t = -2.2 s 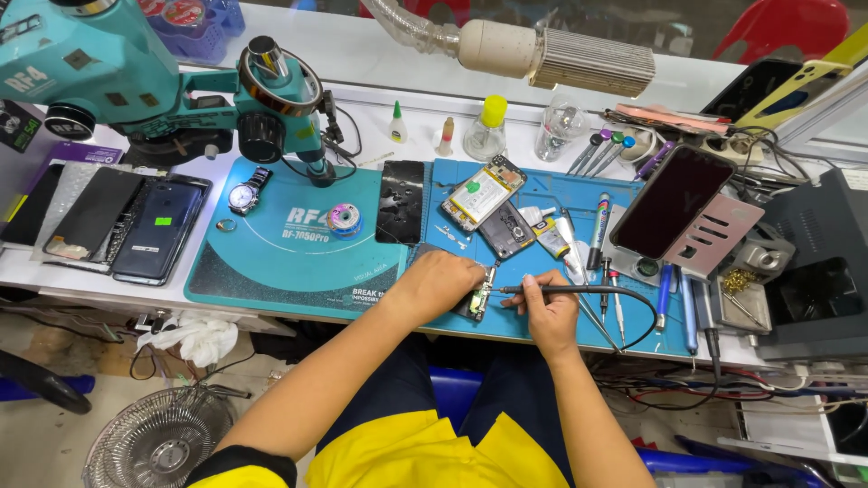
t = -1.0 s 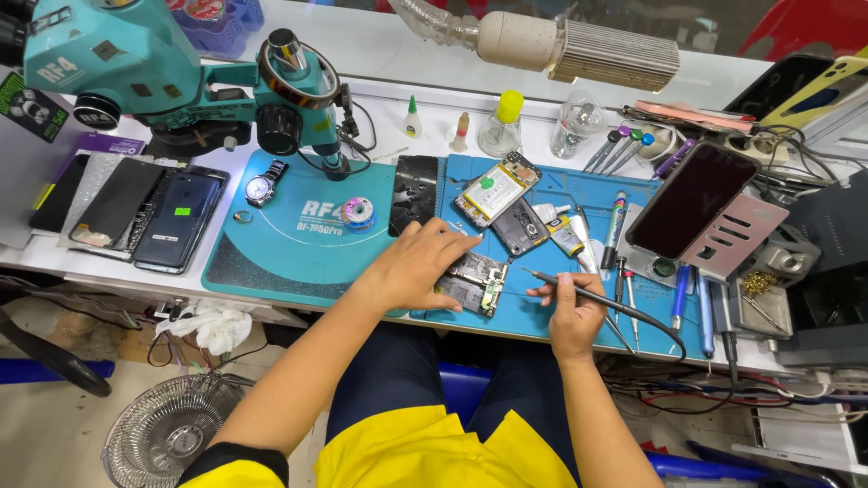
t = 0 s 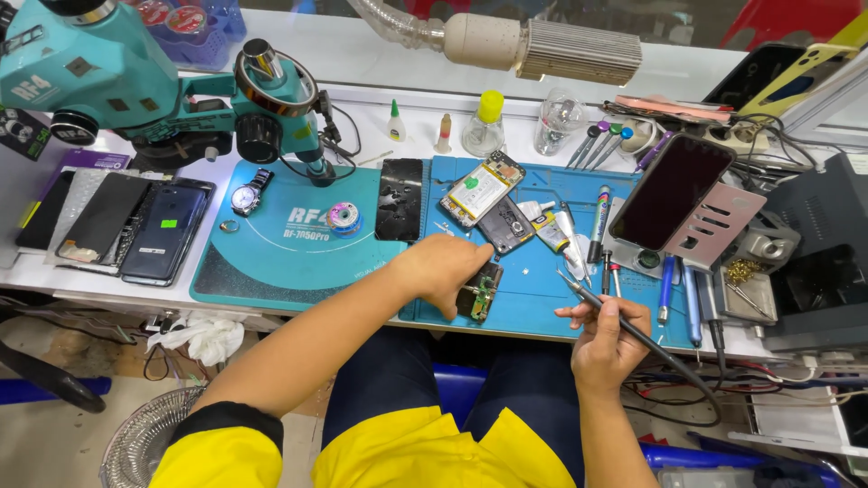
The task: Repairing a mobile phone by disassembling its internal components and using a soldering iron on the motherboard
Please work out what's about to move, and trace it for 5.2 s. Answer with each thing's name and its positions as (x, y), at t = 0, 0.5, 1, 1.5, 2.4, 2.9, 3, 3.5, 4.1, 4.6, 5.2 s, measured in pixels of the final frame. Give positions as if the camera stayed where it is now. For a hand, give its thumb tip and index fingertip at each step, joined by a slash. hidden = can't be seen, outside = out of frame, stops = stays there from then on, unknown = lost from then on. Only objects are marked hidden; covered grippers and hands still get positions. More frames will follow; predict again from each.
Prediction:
black soldering iron: (610, 313) (639, 318) (580, 312) (602, 298) (537, 284) (540, 287) (536, 288) (527, 289) (528, 288) (530, 287) (623, 302)
dark gray circuit board holder clamp: (473, 290) (476, 231) (480, 243) (508, 254) (484, 286) stops
small green circuit board: (484, 294) (467, 190) (448, 217) (468, 248) stops
left hand: (449, 315)/(482, 258) (508, 211)/(481, 204) (481, 225)/(456, 221) (425, 234)/(474, 236) (444, 228)/(467, 247) (449, 238)/(467, 239) (449, 242)/(465, 240) stops
right hand: (615, 304)/(605, 299) (631, 301)/(622, 294) (540, 276)/(558, 262) (590, 261)/(588, 249) (524, 277)/(524, 266) (515, 269)/(516, 262) (511, 270)/(509, 264) (504, 272)/(500, 266) (507, 269)/(502, 264) (508, 268)/(502, 264) (614, 279)/(617, 279)

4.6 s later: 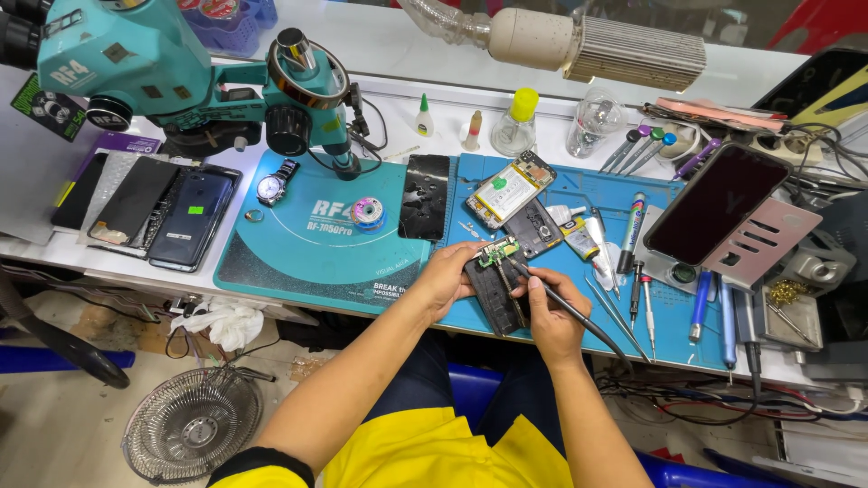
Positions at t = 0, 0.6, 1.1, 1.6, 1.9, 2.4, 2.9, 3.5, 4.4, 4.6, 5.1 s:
black soldering iron: (559, 300) (660, 323) outside (827, 273) stops
dark gray circuit board holder clamp: (500, 289) (505, 290) (504, 301) (501, 304) (498, 308) (493, 310) (483, 314) (485, 311) (491, 298) (491, 298) (498, 303)
small green circuit board: (496, 252) (494, 254) (480, 264) (477, 271) (476, 275) (475, 276) (472, 278) (473, 274) (528, 310) stops
left hand: (474, 247)/(489, 243) (473, 248)/(486, 244) (492, 273)/(469, 258) (474, 282)/(455, 238) (465, 312)/(467, 268) (433, 293)/(459, 275) (347, 260)/(330, 267) (465, 339)/(479, 344) (472, 331)/(471, 247) (471, 316)/(473, 251) (487, 293)/(483, 291)
right hand: (535, 276)/(528, 271) (649, 296)/(652, 296) outside/(850, 286) (689, 307)/(744, 292) (503, 363)/(515, 287) (494, 361)/(513, 286) (481, 348)/(505, 286) (490, 266)/(478, 266) (525, 335)/(532, 277) (523, 335)/(526, 272) (523, 334)/(521, 273)

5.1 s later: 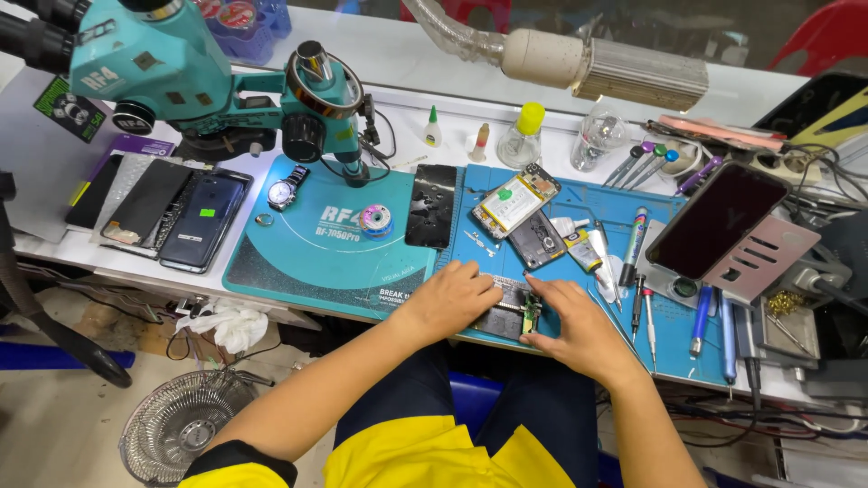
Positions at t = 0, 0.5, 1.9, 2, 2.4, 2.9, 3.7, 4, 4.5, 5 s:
dark gray circuit board holder clamp: (502, 309) (501, 304) (499, 306) (500, 307) (501, 306) (510, 309) (507, 306) (514, 304) (413, 276) (286, 256)
small green circuit board: (530, 313) (528, 309) (531, 307) (531, 307) (531, 307) (532, 306) (534, 289) (560, 278) (570, 276) (545, 283)
small pink and white wire spool: (374, 217) (374, 217) (374, 217) (374, 217) (374, 217) (374, 217) (374, 217) (374, 217) (374, 217) (371, 239)
left hand: (491, 300)/(487, 297) (487, 290)/(484, 292) (490, 294)/(493, 292) (490, 294)/(492, 291) (507, 298)/(486, 282) (517, 311)/(520, 283) (502, 339)/(507, 281) (502, 334)/(512, 275) (407, 313)/(403, 252) (292, 286)/(270, 238)
right hand: (526, 340)/(525, 280) (526, 337)/(522, 276) (527, 335)/(527, 280) (527, 335)/(527, 280) (527, 334)/(526, 278) (528, 331)/(529, 267) (523, 311)/(546, 249) (545, 306)/(589, 238) (563, 305)/(601, 242) (541, 316)/(560, 242)

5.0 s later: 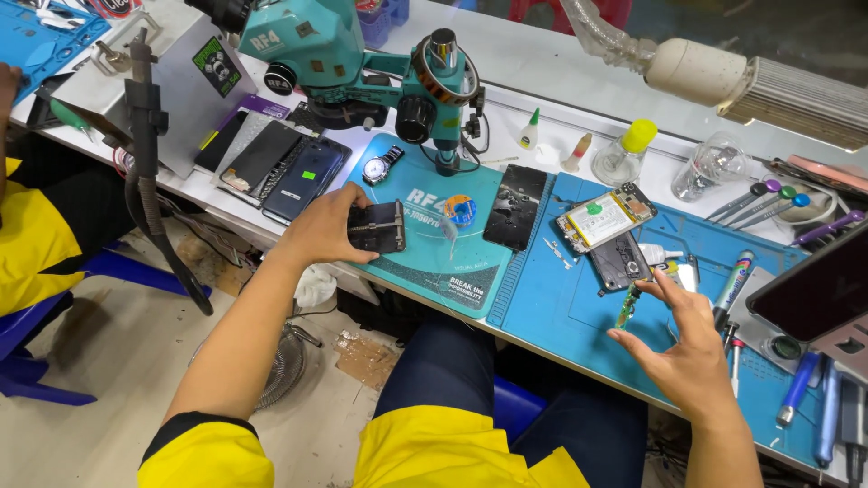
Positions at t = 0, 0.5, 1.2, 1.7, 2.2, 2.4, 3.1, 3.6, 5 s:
small green circuit board: (628, 306) (600, 328) (598, 330) (598, 330) (596, 328) (614, 330) (618, 284) (614, 290) (617, 298)
opened phone with exposed battery: (606, 217) (606, 217) (619, 213) (621, 212) (575, 219) (560, 210) (592, 235) (596, 237) (606, 240)
left hand: (373, 257)/(362, 208) (385, 247)/(373, 198) (608, 246)/(599, 198) (612, 253)/(608, 194) (589, 220)/(570, 207) (556, 214)/(543, 200) (584, 260)/(568, 229) (589, 262)/(577, 229) (606, 302)/(577, 217)
right hand: (615, 339)/(654, 267) (595, 357)/(608, 289) (630, 366)/(643, 318) (613, 345)/(622, 316) (592, 339)/(606, 314) (615, 331)/(627, 316) (635, 284)/(650, 282) (625, 287)/(646, 282) (635, 297)/(630, 291)

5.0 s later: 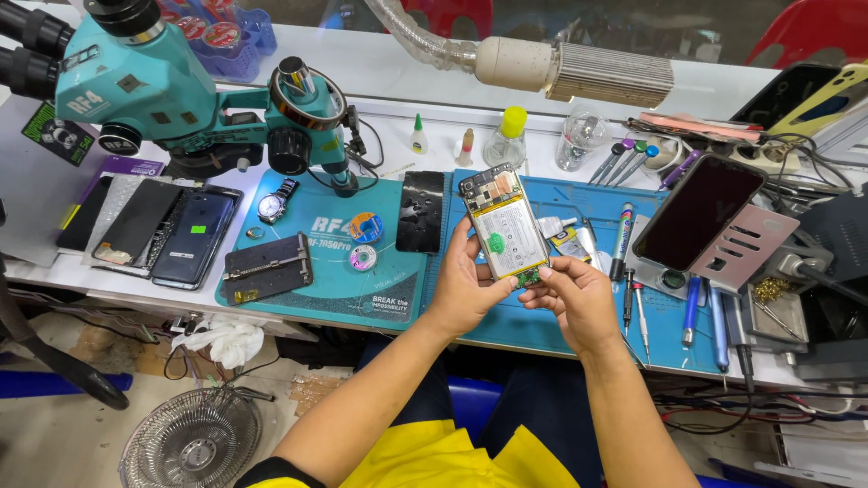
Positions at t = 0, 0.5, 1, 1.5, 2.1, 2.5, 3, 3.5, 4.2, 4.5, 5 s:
small green circuit board: (526, 277) (522, 282) (519, 280) (517, 283) (521, 315) (523, 327) (530, 321) (531, 324) (533, 321) stops
opened phone with exposed battery: (505, 225) (508, 228) (503, 227) (504, 229) (523, 261) (531, 272) (543, 269) stops
left hand: (517, 283)/(474, 210) (511, 284)/(481, 206) (509, 283)/(478, 203) (508, 287)/(479, 207) (511, 316)/(508, 231) (513, 327)/(521, 241) (521, 322)/(530, 238) stops
right hand: (542, 271)/(538, 266) (537, 281)/(535, 276) (545, 271)/(542, 246) (541, 274)/(542, 253) (551, 268)/(563, 227) (566, 261)/(577, 231) (575, 247)/(586, 235) (577, 249)/(584, 241) stops

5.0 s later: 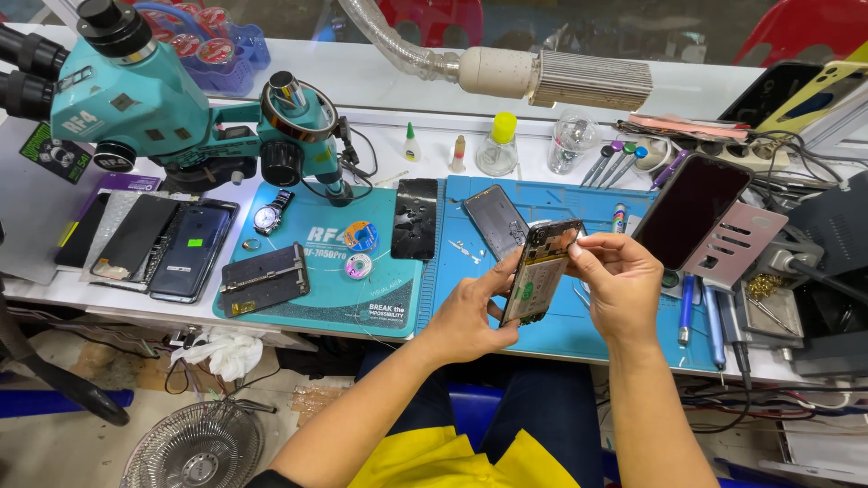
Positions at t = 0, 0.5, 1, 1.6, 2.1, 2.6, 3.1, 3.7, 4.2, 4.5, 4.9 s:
small green circuit board: (530, 317) (533, 319) (532, 319) (532, 322) (529, 323) (530, 324) (530, 324) (530, 324) (538, 328) (539, 315) (518, 282)
opened phone with exposed battery: (540, 272) (541, 273) (541, 273) (539, 275) (538, 276) (537, 276) (538, 276) (540, 278) (537, 273) (530, 259) (493, 229)
left hand: (515, 325)/(523, 246) (518, 327)/(524, 247) (518, 327)/(525, 246) (516, 330)/(525, 250) (514, 330)/(526, 251) (515, 331)/(522, 248) (514, 331)/(523, 251) (517, 333)/(524, 253) (523, 332)/(519, 245) (528, 320)/(509, 229) (506, 286)/(466, 211)
right hand: (574, 245)/(581, 238) (574, 246)/(580, 241) (577, 247)/(583, 242) (574, 249)/(581, 243) (569, 255)/(578, 247) (570, 253)/(580, 244) (570, 255)/(577, 246) (572, 255)/(577, 240) (571, 248)/(572, 233) (572, 238)/(557, 227) (536, 267)/(527, 265)

